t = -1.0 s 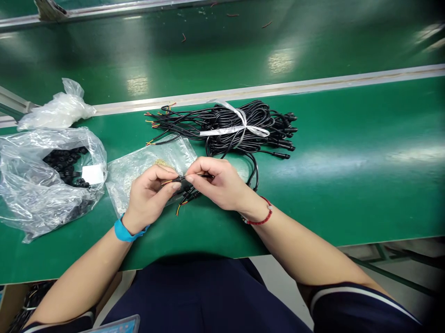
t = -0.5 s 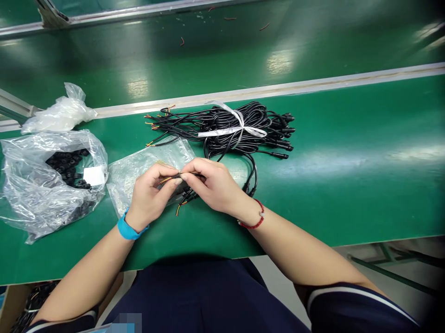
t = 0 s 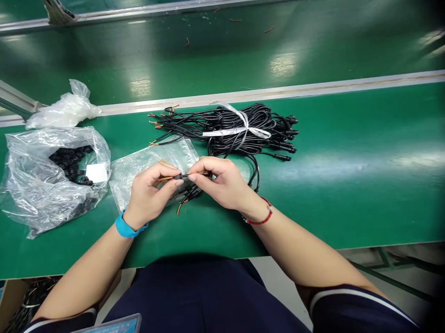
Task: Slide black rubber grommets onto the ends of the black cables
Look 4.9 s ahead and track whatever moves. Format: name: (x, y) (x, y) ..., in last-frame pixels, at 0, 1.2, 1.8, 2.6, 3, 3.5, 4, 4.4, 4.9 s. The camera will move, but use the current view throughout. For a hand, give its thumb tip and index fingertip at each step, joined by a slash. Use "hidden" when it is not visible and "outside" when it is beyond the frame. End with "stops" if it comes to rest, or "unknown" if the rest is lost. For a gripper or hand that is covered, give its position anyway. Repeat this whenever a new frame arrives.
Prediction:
black cable with colored wire tips: hidden hidden hidden (169, 179) (177, 173) (178, 169) (185, 166) (185, 167) (183, 174)
black rubber grommet: hidden hidden hidden hidden hidden (139, 162) (161, 167) (160, 168) (172, 174)
left hand: (181, 182)/(180, 176) (185, 184)/(183, 180) (74, 155)/(72, 153) (97, 158)/(98, 149) (95, 159)/(97, 153) (144, 163)/(143, 159) (161, 169)/(163, 164) (161, 168)/(161, 162) (173, 174)/(173, 174)
right hand: (191, 176)/(192, 182) (190, 178)/(189, 184) (190, 146)/(185, 147) (172, 180)/(170, 178) (186, 176)/(180, 175) (182, 171)/(186, 175) (191, 167)/(188, 171) (191, 169)/(188, 173) (189, 176)/(183, 177)

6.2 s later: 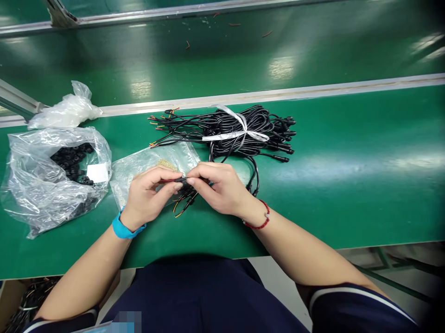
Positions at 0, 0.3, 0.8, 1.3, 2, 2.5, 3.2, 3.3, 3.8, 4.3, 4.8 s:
black cable with colored wire tips: (188, 179) (187, 179) (186, 174) (190, 178) (189, 180) (191, 187) hidden hidden hidden hidden hidden
black cable with colored wire tips: hidden hidden hidden hidden hidden hidden hidden hidden (166, 181) (184, 178) (176, 170)
left hand: (179, 185)/(182, 177) (184, 184)/(185, 179) (179, 181)/(180, 173) (185, 185)/(187, 178) (182, 185)/(179, 182) (188, 202)/(186, 199) (47, 159)/(49, 158) (61, 165)/(65, 162) (79, 164)/(77, 160) (139, 170)/(136, 165) (145, 162)/(147, 157)
right hand: (190, 178)/(187, 186) (188, 180)/(187, 187) (190, 175)/(187, 177) (192, 179)/(190, 187) (189, 181)/(188, 185) (188, 158)/(184, 156) (195, 137)/(197, 138) (196, 136)/(197, 138) (169, 177)/(164, 179) (184, 182)/(174, 171) (185, 172)/(178, 173)

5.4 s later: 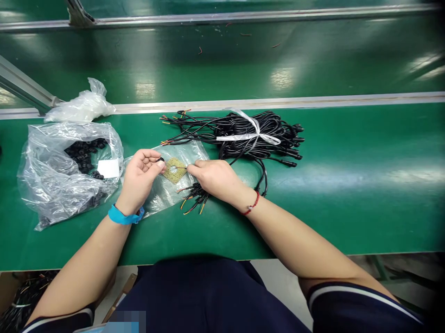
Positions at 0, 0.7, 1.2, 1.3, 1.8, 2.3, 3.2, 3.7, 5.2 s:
black cable with colored wire tips: (187, 167) (196, 167) (194, 171) (194, 172) (196, 173) (202, 178) (204, 177) (204, 177) (204, 181)
black rubber grommet: (161, 161) (174, 167) (181, 172) (185, 172) (186, 172) (194, 179) (194, 178) (197, 179) (199, 182)
left hand: (164, 162)/(160, 156) (177, 170)/(172, 162) (185, 174)/(181, 168) (187, 173)/(187, 171) (189, 175)/(183, 171) (196, 185)/(192, 180) (194, 184)/(194, 179) (199, 184)/(197, 179) (198, 187)/(200, 184)
right hand: (197, 171)/(193, 173) (202, 170)/(194, 171) (201, 173)/(193, 174) (201, 173)/(193, 175) (202, 175)/(198, 178) (206, 179)/(207, 185) (208, 178)/(210, 185) (207, 178)/(206, 186) (205, 182)/(205, 187)

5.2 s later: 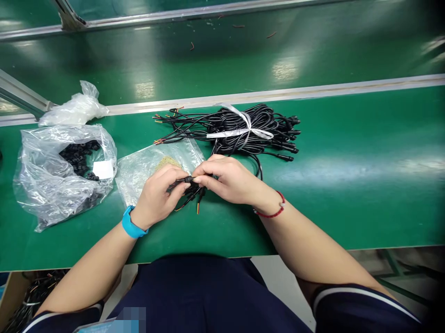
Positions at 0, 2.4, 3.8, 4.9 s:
clear plastic bag of black grommets: (66, 173) (74, 174) (83, 150) (83, 150)
left hand: (188, 184)/(191, 182) (59, 143)/(49, 143) (115, 179)/(114, 175) (161, 160)/(164, 151)
right hand: (195, 180)/(196, 185) (189, 173)/(181, 168) (189, 168)/(184, 166) (191, 164)/(187, 166)

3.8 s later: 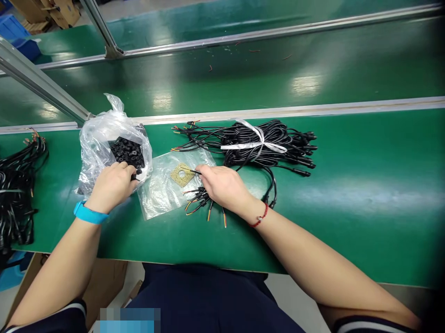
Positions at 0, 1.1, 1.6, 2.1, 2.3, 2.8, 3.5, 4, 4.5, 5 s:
black cable with colored wire tips: (197, 172) (203, 169) (201, 173) (203, 170) (204, 168) (204, 170) (201, 176) (204, 178) (205, 179) (205, 175)
black rubber grommet: hidden (177, 163) (180, 167) (182, 168) (183, 169) (184, 168) (191, 176) (195, 179) (200, 179) (196, 175)
left hand: (135, 180)/(134, 176) (179, 165)/(182, 158) (182, 167)/(183, 163) (183, 171)/(184, 164) (185, 171)/(185, 165) (187, 172)/(184, 166) (191, 174)/(192, 181) (198, 185)/(197, 178) (201, 185)/(203, 179) (198, 182)/(198, 174)
right hand: (203, 175)/(198, 173) (206, 171)/(202, 173) (206, 174)/(201, 177) (210, 171)/(206, 175) (211, 169)/(207, 173) (211, 171)/(206, 174) (206, 178)/(201, 179) (209, 177)/(206, 186) (208, 177)/(208, 187) (208, 176)/(206, 181)

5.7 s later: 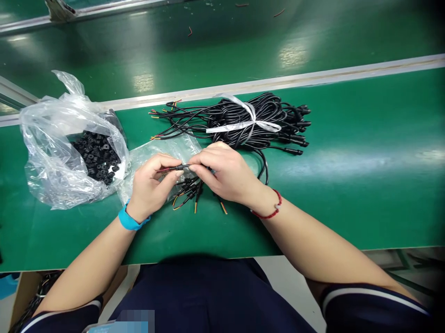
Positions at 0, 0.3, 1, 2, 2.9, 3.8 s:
black cable with colored wire tips: (189, 166) (190, 170) (200, 179) hidden hidden hidden
black cable with colored wire tips: hidden hidden hidden (168, 168) (179, 164) (180, 162)
left hand: (182, 174)/(180, 166) (187, 175)/(187, 171) (191, 190)/(190, 190) (117, 171)/(117, 165) (154, 172)/(156, 167) (153, 166)/(158, 160)
right hand: (191, 166)/(189, 171) (190, 169)/(190, 176) (196, 148)/(190, 147) (171, 170)/(168, 168) (188, 168)/(186, 171) (193, 167)/(186, 168)

